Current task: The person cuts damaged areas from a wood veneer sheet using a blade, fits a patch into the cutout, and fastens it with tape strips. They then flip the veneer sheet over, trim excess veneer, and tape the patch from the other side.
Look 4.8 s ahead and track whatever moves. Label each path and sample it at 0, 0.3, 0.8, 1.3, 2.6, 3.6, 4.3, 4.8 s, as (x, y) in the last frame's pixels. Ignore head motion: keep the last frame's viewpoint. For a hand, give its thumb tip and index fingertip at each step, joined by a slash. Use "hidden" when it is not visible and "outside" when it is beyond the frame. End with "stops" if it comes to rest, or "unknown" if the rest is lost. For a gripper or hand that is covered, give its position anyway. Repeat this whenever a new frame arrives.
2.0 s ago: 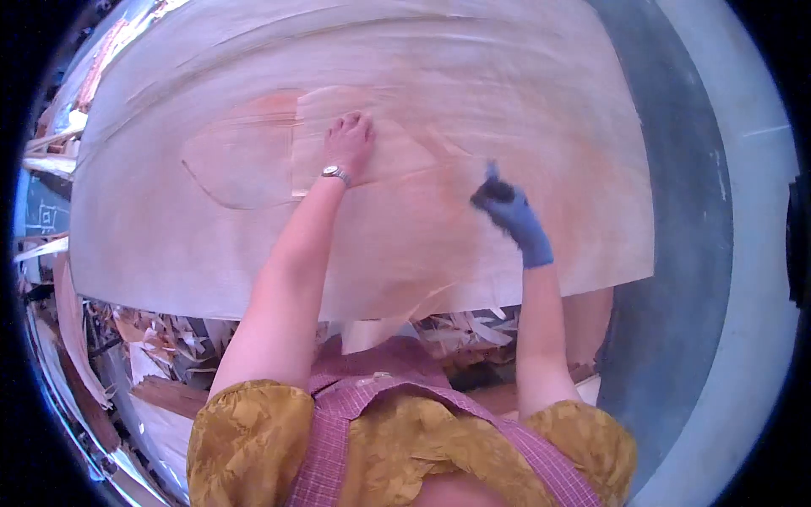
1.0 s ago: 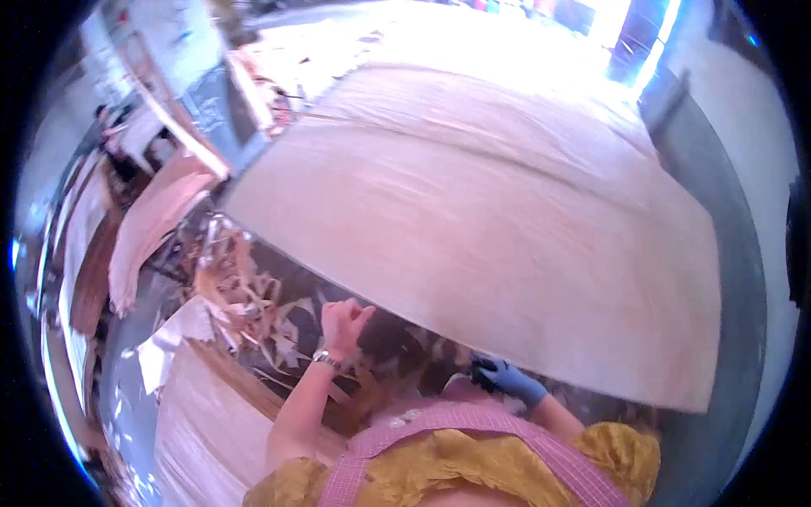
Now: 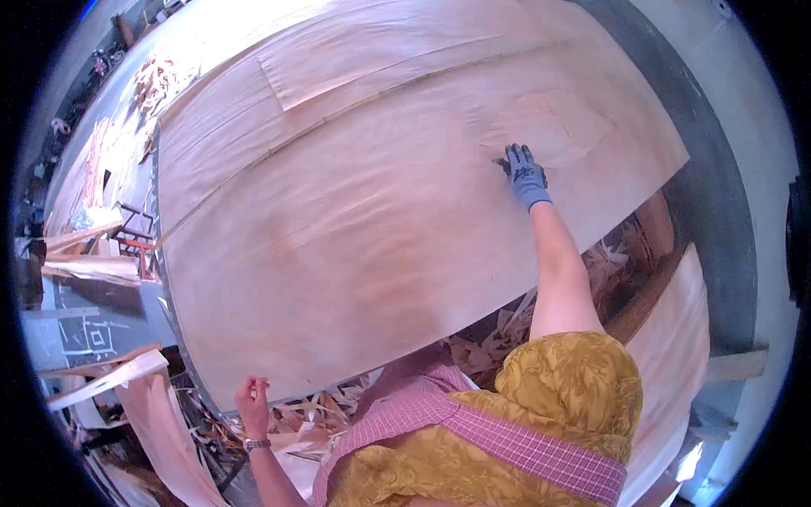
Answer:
utility knife: (504, 165) (454, 189) (130, 336) hidden (255, 488) hidden (666, 205) (603, 227)
long white tape strip: hidden hidden hidden (102, 387) (137, 472) (665, 312) (661, 212) (558, 192)
left hand: (258, 380)/(262, 383) (171, 358)/(169, 351) (49, 342)/(61, 331) (152, 395)/(169, 398) (213, 484)/(226, 447) (600, 237)/(594, 234) (664, 202)/(657, 204) (503, 135)/(496, 135)
right hand: (505, 166)/(506, 148) (455, 195)/(442, 187) (127, 341)/(131, 332) unknown

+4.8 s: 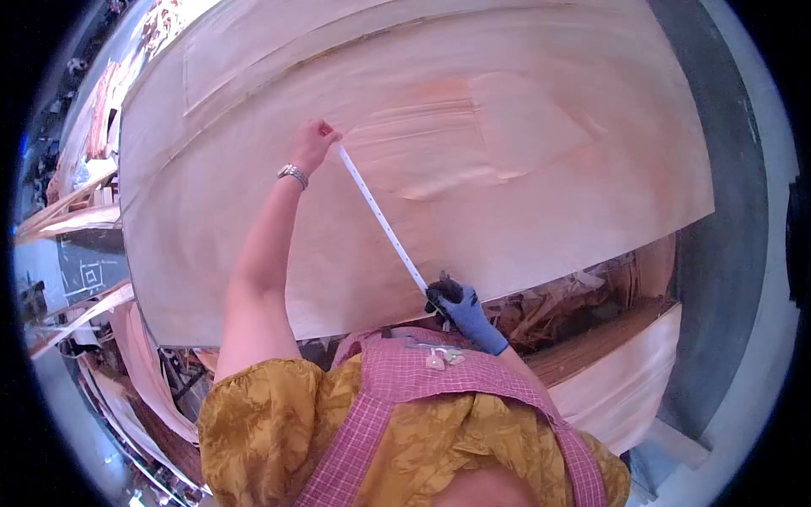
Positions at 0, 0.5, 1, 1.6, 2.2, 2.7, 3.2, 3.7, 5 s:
utility knife: (444, 284) (438, 278) (477, 255) (532, 271) (545, 262) (540, 258) (635, 199) (626, 178) (687, 216)
long white tape strip: (384, 222) (377, 213) (422, 219) (492, 224) (510, 217) (511, 224) (612, 189) (603, 160) (690, 241)
left hand: (337, 134)/(330, 135) (330, 138)/(323, 128) (349, 187)/(349, 165) (470, 152)/(467, 161) (495, 153)/(486, 140) (490, 207)/(502, 186) (496, 204)/(510, 180) (564, 169)/(577, 148) (518, 154)/(515, 153)
right hand: (433, 291)/(430, 292) (429, 288)/(426, 283) (466, 268)/(465, 273) (514, 280)/(509, 278) (528, 266)/(524, 267) (526, 266)/(520, 266) (621, 201)/(616, 200) (614, 180)/(610, 182) (684, 212)/(676, 227)

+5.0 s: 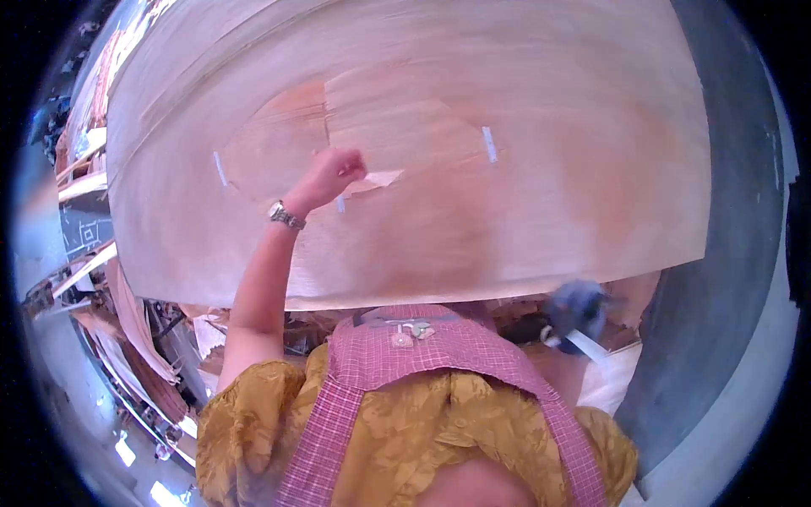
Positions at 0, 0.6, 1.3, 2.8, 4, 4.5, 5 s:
utility knife: (598, 304) (421, 218) (402, 207) (416, 53) (379, 107) (378, 64) (313, 89)
long white tape strip: (585, 345) (375, 220) (421, 265) (397, 67) (342, 99) (353, 69) (299, 114)
left hand: (360, 172)/(358, 171) (353, 195)/(343, 188) (352, 219)/(364, 200) (382, 94)/(377, 64) (308, 75)/(302, 68) (318, 98)/(314, 81) (295, 134)/(276, 122)
right hand: (595, 298)/(573, 313) (397, 235)/(397, 236) (406, 214)/(414, 210) (405, 67)/(406, 72) (365, 120)/(366, 126) (364, 76)/(370, 80) (306, 109)/(311, 116)

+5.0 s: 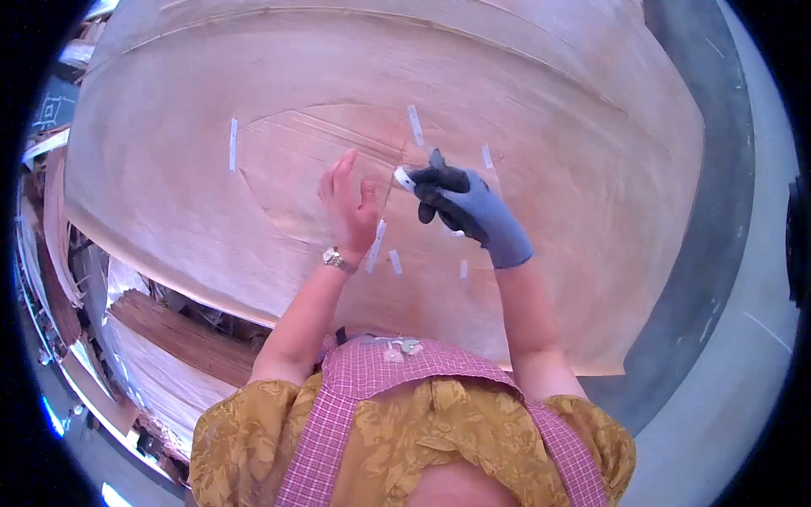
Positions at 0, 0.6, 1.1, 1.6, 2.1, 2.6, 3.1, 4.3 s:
utility knife: (437, 164) (443, 162) (448, 161) (471, 156) (497, 162) (564, 173) (350, 103) (412, 183)
long white tape strip: (405, 179) (413, 176) (421, 181) (457, 158) (467, 157) (546, 147) (332, 114) (391, 197)
left hand: (370, 178)/(356, 152) (405, 183)/(392, 160) (413, 202)/(405, 168) (414, 210)/(406, 170) (435, 240)/(431, 188) (433, 241)/(432, 188) (335, 149)/(317, 111) (386, 215)/(375, 183)
right hand: (423, 187)/(413, 186) (431, 181)/(431, 189) (432, 180)/(434, 188) (467, 168)/(474, 163) (472, 170)/(462, 176) (540, 165)/(534, 156) (335, 120)/(341, 126) (396, 199)/(402, 210)

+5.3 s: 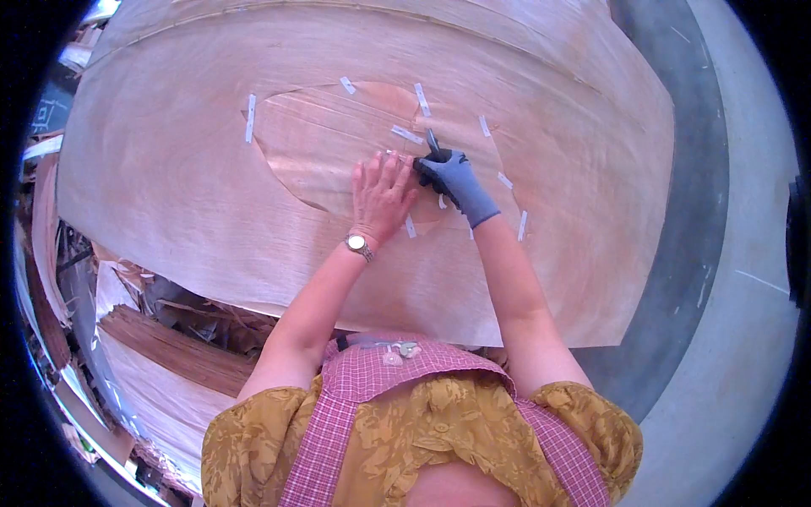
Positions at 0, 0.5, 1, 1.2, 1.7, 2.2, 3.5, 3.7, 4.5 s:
utility knife: (433, 144) (423, 155) (488, 160) (466, 239) (442, 328) (437, 359) (550, 430) (560, 409) (502, 174)
long white tape strip: (412, 162) (415, 166) (468, 172) (441, 245) (369, 295) (381, 205) stops
long pointed veneer scrap: hidden hidden hidden hidden hidden (465, 331) (562, 408) (585, 389) (482, 171)
left hand: (411, 189)/(409, 157) (413, 192)/(413, 158) (412, 191)/(413, 158) (410, 194)/(415, 167) (489, 250)/(511, 226) (541, 325)/(558, 318) (563, 409)/(562, 402) (596, 390)/(594, 385) (427, 107)/(412, 108)
right hand: (417, 160)/(418, 167) (428, 168)/(431, 165) (472, 179)/(468, 173) (448, 249)/(442, 252) (433, 340)/(428, 318) (440, 357)/(437, 354) (549, 425)/(550, 417) (553, 407)/(558, 401) (494, 183)/(504, 177)

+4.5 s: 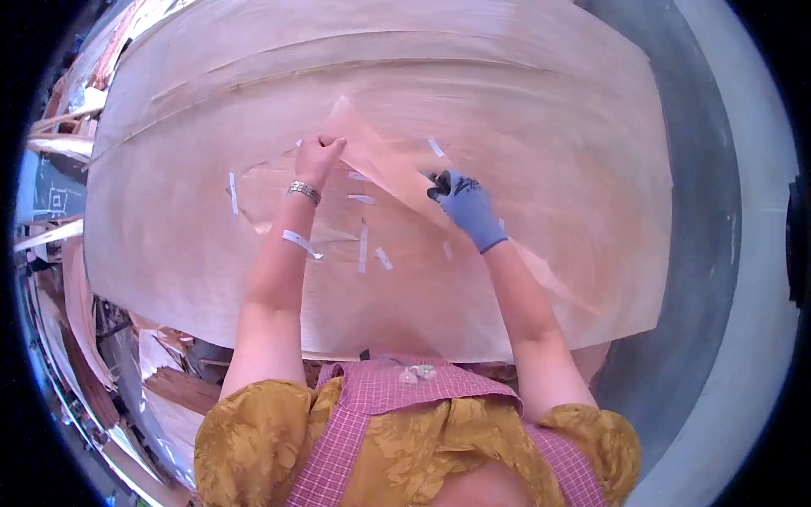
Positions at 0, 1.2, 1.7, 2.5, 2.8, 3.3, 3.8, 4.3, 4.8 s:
utility knife: (437, 180) (391, 186) (345, 140) (418, 218) (583, 201) (345, 214) (404, 144) (389, 147) (381, 146)
long white tape strip: (300, 242) (300, 242) (300, 242) (300, 242) (300, 242) (321, 235) (363, 157) stops
long pointed veneer scrap: (412, 184) (404, 193) (410, 196) (443, 220) (572, 189) (587, 233) stops
left hand: (344, 141)/(335, 146) (350, 158)/(333, 129) (348, 158)/(327, 129) (352, 156)/(320, 114) (351, 161)/(318, 115) (355, 162)/(317, 121) (353, 163)/(352, 137) (352, 161)/(349, 130) (352, 169)/(359, 147)
right hand: (430, 192)/(443, 182) (401, 191)/(402, 185) (360, 145)/(359, 139) (425, 226)/(423, 209) (571, 200)/(573, 197) (336, 240)/(332, 241) (391, 163)/(391, 164) (373, 157)/(373, 166) (374, 160)/(380, 163)

